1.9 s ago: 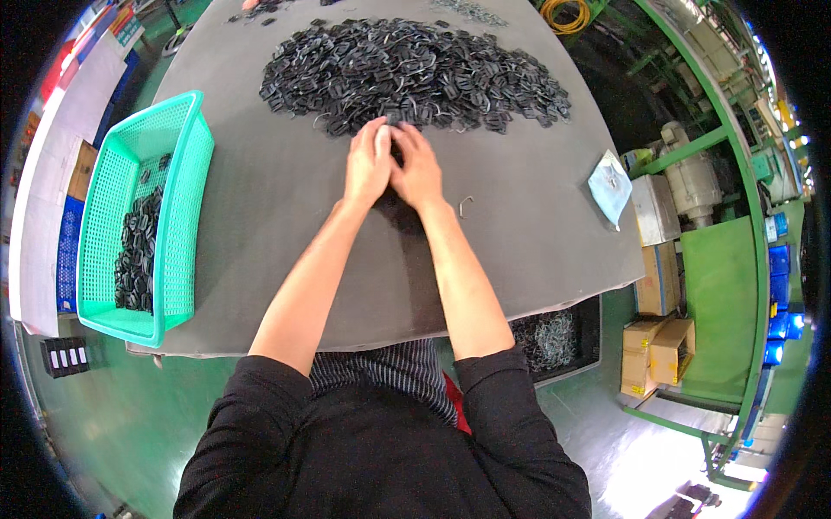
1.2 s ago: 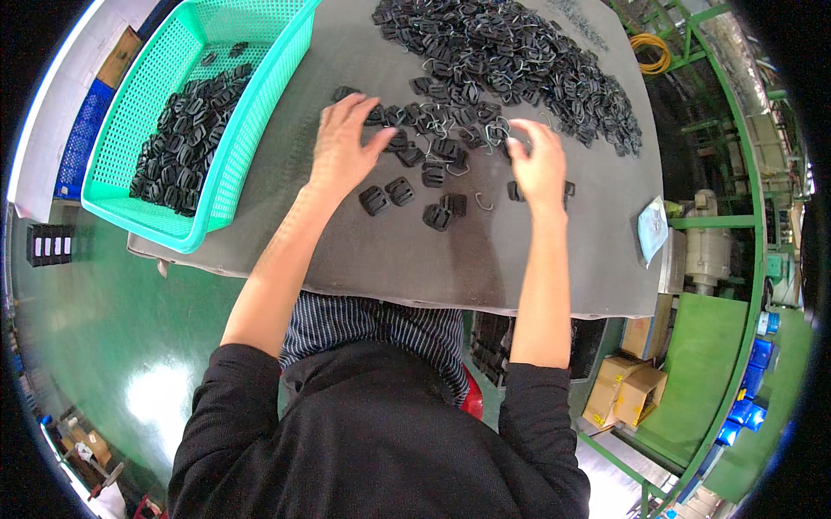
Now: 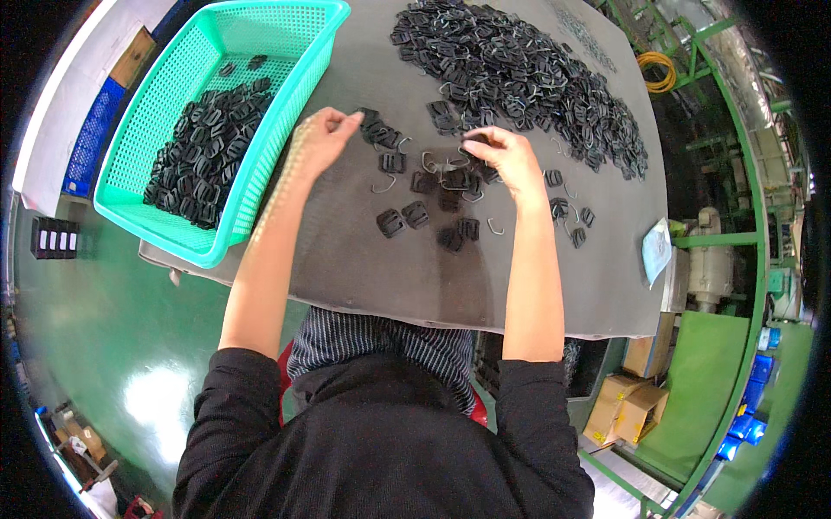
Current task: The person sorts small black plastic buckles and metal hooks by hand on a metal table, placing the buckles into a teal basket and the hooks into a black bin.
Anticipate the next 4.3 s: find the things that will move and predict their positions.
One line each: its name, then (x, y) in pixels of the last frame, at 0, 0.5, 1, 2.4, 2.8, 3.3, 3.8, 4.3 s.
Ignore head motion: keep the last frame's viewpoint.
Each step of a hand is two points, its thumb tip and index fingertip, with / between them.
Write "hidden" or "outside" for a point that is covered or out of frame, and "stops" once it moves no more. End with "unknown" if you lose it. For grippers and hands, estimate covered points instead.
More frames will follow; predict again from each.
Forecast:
black plastic buckle: (367, 118) (367, 118) (367, 118) (373, 115) (350, 159) hidden hidden hidden
left hand: (360, 120)/(345, 131) (385, 131)/(366, 129) (407, 150)/(383, 132) (383, 125)/(362, 109) (370, 125)/(371, 134) (282, 117)/(260, 117) (400, 224)/(378, 204) (399, 198)/(397, 196)
right hand: (464, 150)/(466, 140) (501, 135)/(502, 136) (501, 130)/(498, 128) (442, 120)/(448, 110) (396, 132)/(418, 122) (280, 77)/(301, 60) (427, 185)/(445, 169) (424, 183)/(440, 161)

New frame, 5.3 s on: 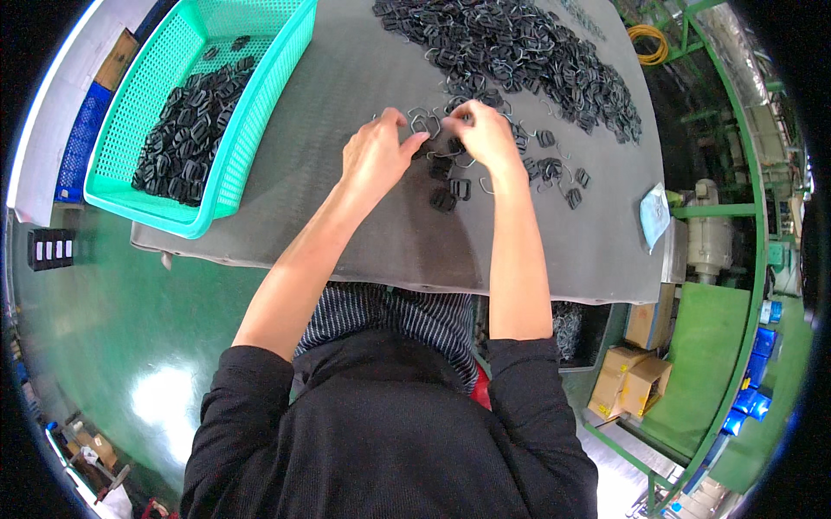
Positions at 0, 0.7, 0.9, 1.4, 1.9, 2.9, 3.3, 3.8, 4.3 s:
handful of black plastic buckles: hidden (477, 143) (528, 179) (488, 180) (524, 166) (547, 156) (540, 124) hidden hidden
handful of black plastic buckles: hidden (393, 142) (436, 166) (388, 161) (424, 147) (479, 128) (427, 121) hidden hidden
left hand: (421, 143)/(398, 130) (426, 146)/(417, 148) (441, 176)/(431, 156) (400, 138)/(402, 143) (432, 204)/(426, 187) (483, 142)/(464, 130) (434, 115)/(418, 115) (161, 92)/(148, 79) (513, 141)/(513, 119)
right hand: (442, 132)/(456, 124) (482, 143)/(489, 143) (529, 157)/(522, 155) (467, 184)/(475, 185) (517, 165)/(535, 162) (533, 156)/(543, 151) (528, 127)/(542, 119) (185, 75)/(225, 13) (530, 170)/(543, 158)

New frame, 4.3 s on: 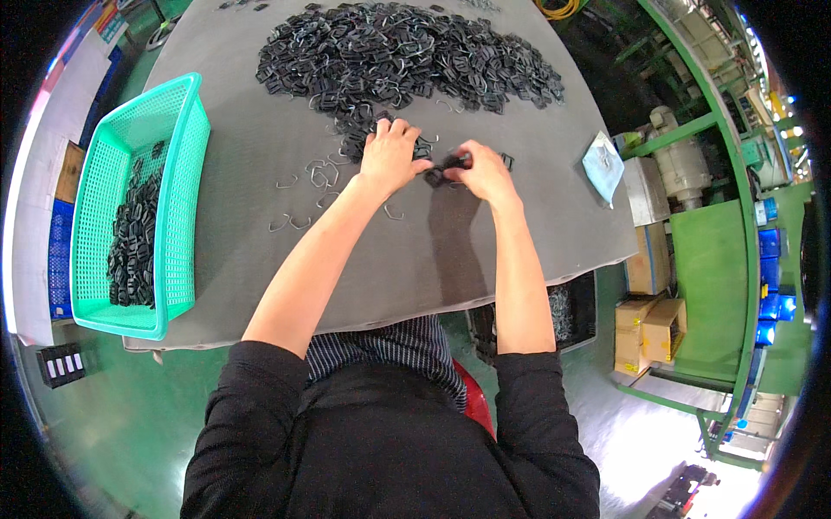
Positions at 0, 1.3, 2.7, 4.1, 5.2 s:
left hand: (420, 153)/(413, 132) (374, 161)/(375, 158) (444, 171)/(426, 168) (152, 189)/(148, 184) (273, 122)/(258, 117)
right hand: (451, 174)/(462, 156) (523, 159)/(522, 155) (485, 186)/(502, 179) (352, 128)/(354, 118) (428, 115)/(429, 115)

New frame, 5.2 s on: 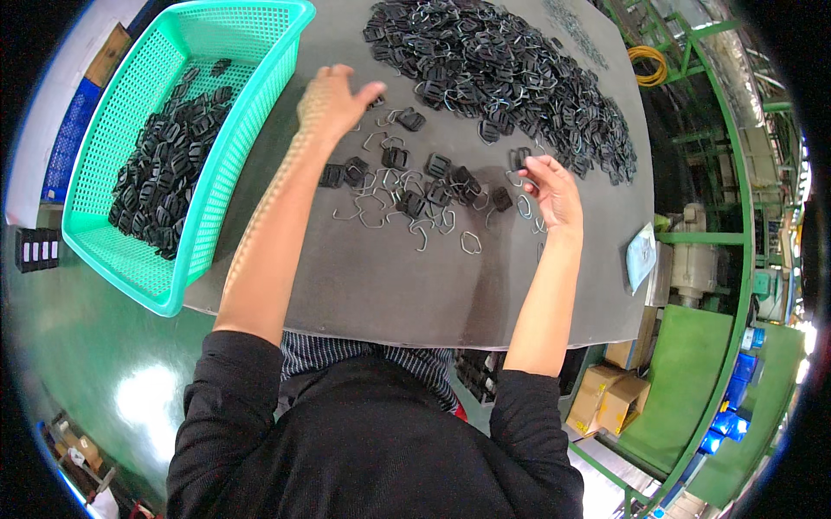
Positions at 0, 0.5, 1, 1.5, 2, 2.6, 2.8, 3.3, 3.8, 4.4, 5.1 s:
handful of black plastic buckles: hidden (388, 100) (368, 130) (375, 136) (382, 143) (408, 137) (394, 136) (369, 151) (347, 164) (146, 141) hidden
handful of black plastic buckles: (521, 160) (498, 126) (432, 152) (495, 192) (492, 127) (510, 177) (501, 179) (502, 232) (446, 173) (457, 183) hidden
left hand: (361, 89)/(347, 76) (410, 106)/(396, 98) (397, 103)/(404, 104) (460, 168)/(448, 159) (405, 120)/(406, 137) (424, 144)/(412, 138) (424, 135)/(423, 135) (411, 119)/(417, 116) (358, 171)/(328, 142) (159, 132)/(142, 135) (377, 170)/(369, 146)
right hand: (529, 159)/(528, 158) (489, 125)/(497, 127) (424, 161)/(437, 150) (493, 196)/(506, 190) (489, 123)/(510, 123) (525, 143)/(510, 151) (473, 171)/(479, 171) (497, 207)/(493, 207) (434, 179)/(450, 165) (440, 188)/(455, 176) (410, 189)/(429, 176)

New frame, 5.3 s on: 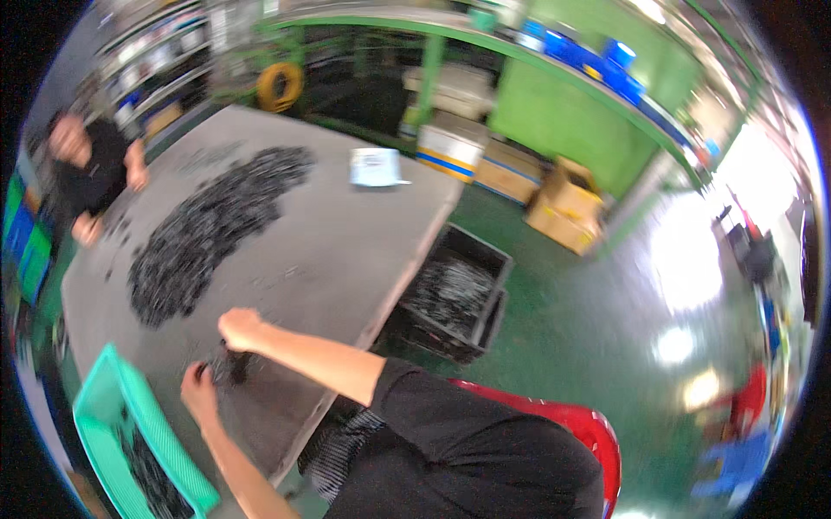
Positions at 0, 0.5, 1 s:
left hand: (205, 371)/(199, 365) (199, 361)/(196, 351) (182, 363)/(183, 355)
right hand: (234, 341)/(234, 335) (250, 310)/(252, 301) (256, 317)/(259, 308)

